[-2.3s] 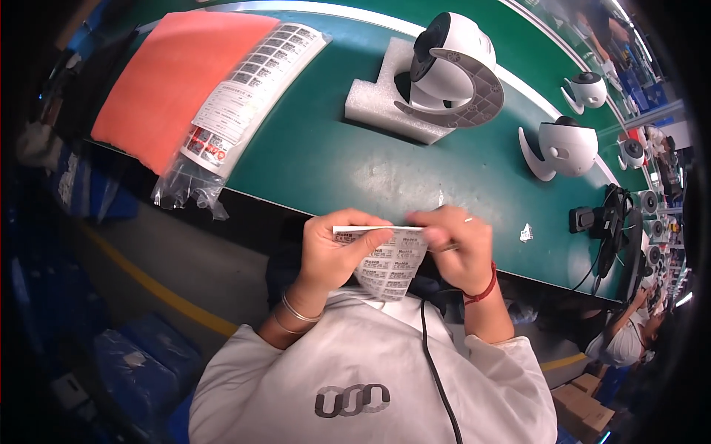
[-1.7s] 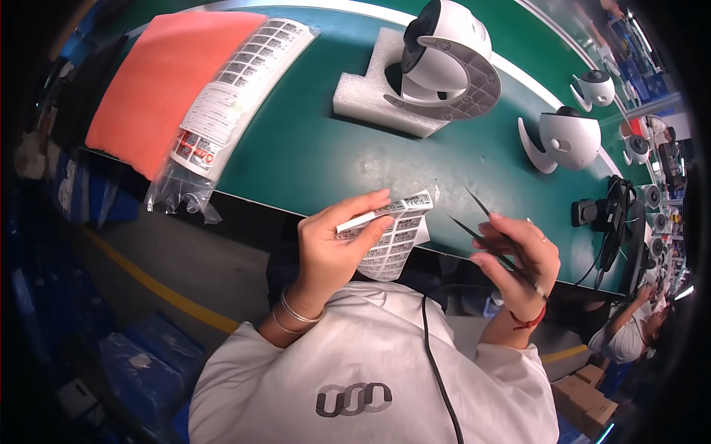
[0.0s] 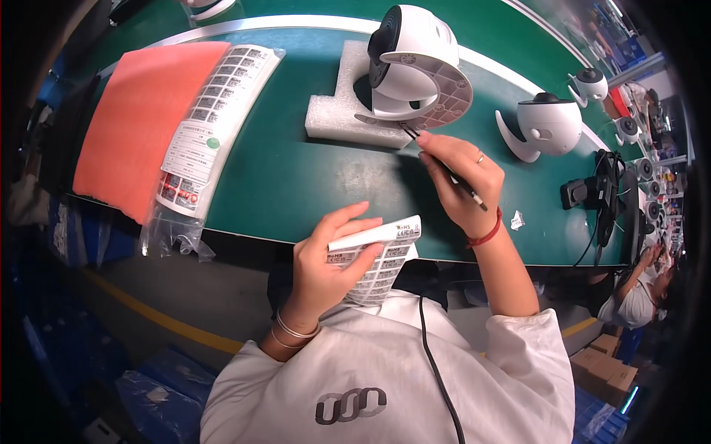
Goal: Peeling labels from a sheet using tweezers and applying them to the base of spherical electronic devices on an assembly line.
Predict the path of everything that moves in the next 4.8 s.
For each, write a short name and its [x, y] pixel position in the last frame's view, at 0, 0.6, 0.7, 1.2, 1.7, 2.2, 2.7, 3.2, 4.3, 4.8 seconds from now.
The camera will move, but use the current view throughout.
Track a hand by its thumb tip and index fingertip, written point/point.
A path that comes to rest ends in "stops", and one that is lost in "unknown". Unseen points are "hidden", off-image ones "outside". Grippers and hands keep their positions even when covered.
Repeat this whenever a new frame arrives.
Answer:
sheet of printed labels: [378, 260] [379, 261] [378, 261] [379, 264] [379, 264] [382, 264] [417, 294] [404, 277] [381, 259] [379, 248]
black tweezers: [444, 168] [404, 170] [430, 166] [462, 68] [454, 30] [518, 156] [520, 155] [550, 153] [498, 213] [491, 238]
white spherical device with crescent base: [416, 64] [416, 64] [416, 64] [406, 53] outside [573, 58] stops
white spherical device with crescent base: [547, 127] [547, 127] [547, 127] [547, 127] [547, 127] [547, 127] [551, 123] [501, 102] [439, 86] [439, 86]
white foam holder with round hole: [351, 102] [351, 102] [351, 102] [351, 102] [351, 102] [464, 159] [376, 110] stops
left hand: [379, 246]/[364, 205] [379, 249]/[368, 211] [380, 250]/[369, 212] [383, 250]/[372, 217] [385, 245]/[374, 220] [381, 247]/[370, 224] [421, 292]/[426, 242] [411, 257]/[395, 203] [374, 236]/[351, 208] [370, 227]/[346, 193]
right hand: [429, 158]/[425, 141] [405, 161]/[400, 144] [414, 166]/[415, 144] [439, 75]/[449, 59] [427, 18]/[435, 10] [506, 146]/[507, 133] [520, 160]/[527, 144] [520, 151]/[526, 137] [486, 191]/[465, 194] [474, 239]/[476, 215]

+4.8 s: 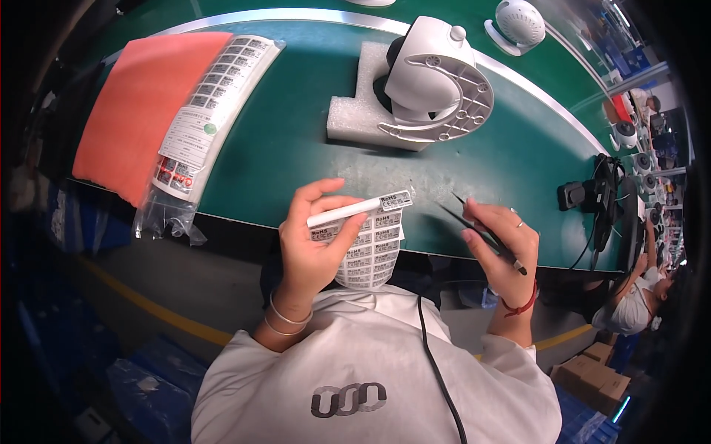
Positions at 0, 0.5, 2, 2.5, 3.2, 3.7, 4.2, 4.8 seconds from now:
black tweezers: [484, 233] [460, 255] [477, 173] [475, 196] [475, 73] [419, 15] hidden hidden
white spherical device with crescent base: [435, 80] [435, 80] [435, 80] [435, 80] [449, 32] outside outside outside
white spherical device with crescent base: [372, 2] [372, 2] [372, 2] [372, 2] [372, 2] [372, 2] [522, 21] [423, 63]
right hand: [467, 234]/[470, 209] [444, 247]/[438, 225] [457, 174]/[459, 145] [465, 190]/[466, 160] [458, 81]/[477, 68] [428, 14]/[426, 10] [503, 56]/[501, 51] [458, 88]/[460, 71]

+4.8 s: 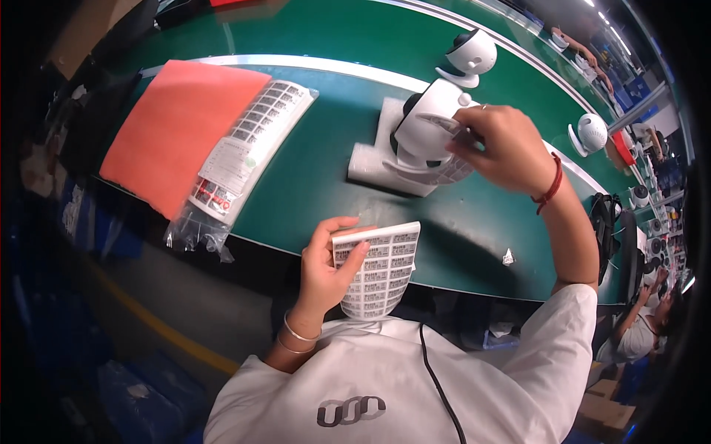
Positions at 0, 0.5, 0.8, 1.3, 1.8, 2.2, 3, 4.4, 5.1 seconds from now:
sheet of printed labels: [378, 270] [387, 276] [390, 280] [390, 286] [387, 286] [391, 291] [384, 291] [380, 292] [339, 280]
black tweezers: hidden [430, 271] [449, 263] [497, 258] [470, 273] [464, 269] [441, 226] [422, 218] [431, 113]
white spherical device with crescent base: [433, 128] [435, 131] [435, 131] [435, 131] [435, 131] [435, 131] [435, 131] [435, 131] [456, 112]
left hand: [365, 244]/[354, 220] [375, 255]/[363, 255] [375, 257]/[373, 254] [376, 255]/[372, 251] [382, 256]/[378, 239] [388, 267]/[379, 232] [382, 271]/[374, 227] [376, 279]/[374, 249] [350, 270]/[346, 248]
right hand: [462, 144]/[463, 130] [406, 274]/[406, 257] [417, 262]/[419, 256] [472, 257]/[479, 250] [452, 282]/[462, 252] [438, 272]/[434, 262] [440, 228]/[429, 204] [410, 202]/[415, 193] [434, 135]/[449, 120]

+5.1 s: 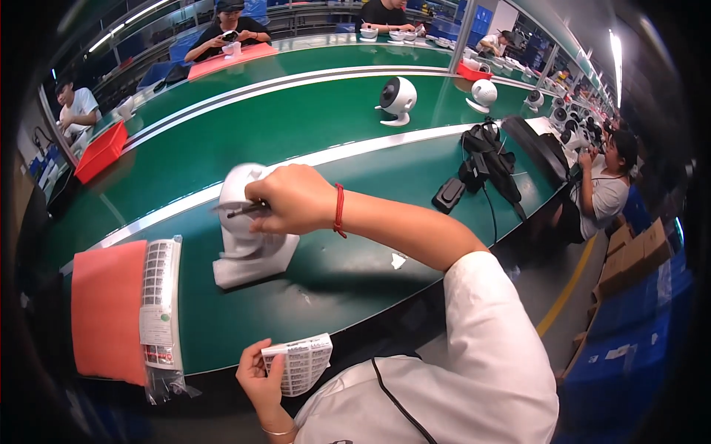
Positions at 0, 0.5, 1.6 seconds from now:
sheet of printed labels: [300, 363] [290, 372] [372, 190]
black tweezers: [247, 209] hidden [382, 145]
white spherical device with crescent base: [247, 205] [292, 116] [130, 329]
left hand: [280, 355]/[266, 341] [265, 356]/[252, 344] outside
right hand: [259, 224]/[263, 203] [294, 148]/[291, 144] [376, 152]/[375, 139]

